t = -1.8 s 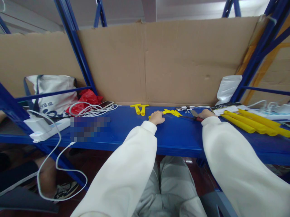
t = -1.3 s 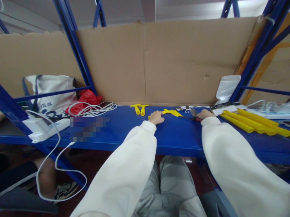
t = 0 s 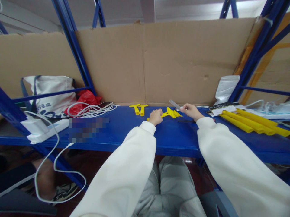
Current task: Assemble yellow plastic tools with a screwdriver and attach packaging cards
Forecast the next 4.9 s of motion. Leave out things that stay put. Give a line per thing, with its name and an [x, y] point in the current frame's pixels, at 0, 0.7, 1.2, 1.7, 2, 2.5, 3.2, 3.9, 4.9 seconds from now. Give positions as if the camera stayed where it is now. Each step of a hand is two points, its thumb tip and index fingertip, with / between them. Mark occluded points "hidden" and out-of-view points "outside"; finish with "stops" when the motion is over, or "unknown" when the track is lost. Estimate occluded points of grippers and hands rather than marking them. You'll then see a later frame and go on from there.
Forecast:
metal scraper blade: [175, 105] [172, 109] [172, 110] [173, 108] [173, 107] [170, 108] [170, 109] [173, 111] [172, 113]
left hand: [160, 118]/[162, 115] [162, 116]/[163, 113] [161, 116]/[162, 114] [162, 116]/[162, 113] [162, 115]/[162, 112] [162, 116]/[170, 110] [163, 116]/[170, 111] [168, 116]/[173, 111] [165, 117]/[169, 112]
right hand: [180, 109]/[184, 110] [175, 115]/[177, 117] [174, 115]/[176, 118] [175, 112]/[175, 113] [175, 112]/[175, 112] [173, 113]/[174, 113] [170, 113]/[174, 115] [174, 110]/[175, 112] [178, 115]/[179, 117]

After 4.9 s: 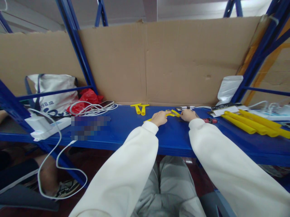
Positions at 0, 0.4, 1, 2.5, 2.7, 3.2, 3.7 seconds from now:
yellow plastic clamp plate: hidden [180, 110] [182, 110] [175, 114] [175, 114] [174, 111] [175, 115]
right hand: [179, 115]/[180, 117] [183, 111]/[183, 111] [181, 107]/[181, 107] [172, 109]/[177, 111] [172, 109]/[177, 110] [173, 111]/[175, 114] [184, 112]/[181, 112]

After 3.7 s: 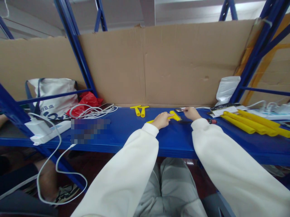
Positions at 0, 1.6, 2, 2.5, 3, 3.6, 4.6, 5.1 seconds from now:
right hand: [183, 113]/[181, 113] [182, 113]/[182, 114] [174, 112]/[175, 114] [175, 113]/[175, 115] [175, 112]/[175, 109] [172, 111]/[173, 113] [170, 114]/[170, 115] [190, 111]/[189, 108]

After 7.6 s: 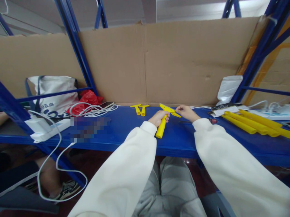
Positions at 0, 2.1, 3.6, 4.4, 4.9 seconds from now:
red and black screwdriver: [212, 121] [193, 121] [182, 108] [189, 102] [188, 102]
right hand: [176, 110]/[175, 111] [196, 116]/[194, 119] [183, 105]/[186, 108] [198, 91]/[195, 95] [197, 92]/[194, 96]

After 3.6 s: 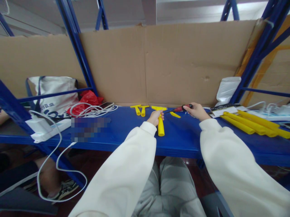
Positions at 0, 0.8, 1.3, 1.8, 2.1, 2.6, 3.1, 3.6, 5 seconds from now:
red and black screwdriver: [181, 108] [188, 102] [187, 103] [182, 97] [182, 100] [182, 100] [184, 103] [184, 101] [184, 100]
right hand: [182, 105]/[186, 109] [197, 92]/[194, 95] [196, 93]/[193, 96] [189, 86]/[188, 90] [190, 89]/[194, 95] [193, 90]/[193, 97] [195, 90]/[195, 97] [193, 91]/[197, 98] [192, 91]/[195, 97]

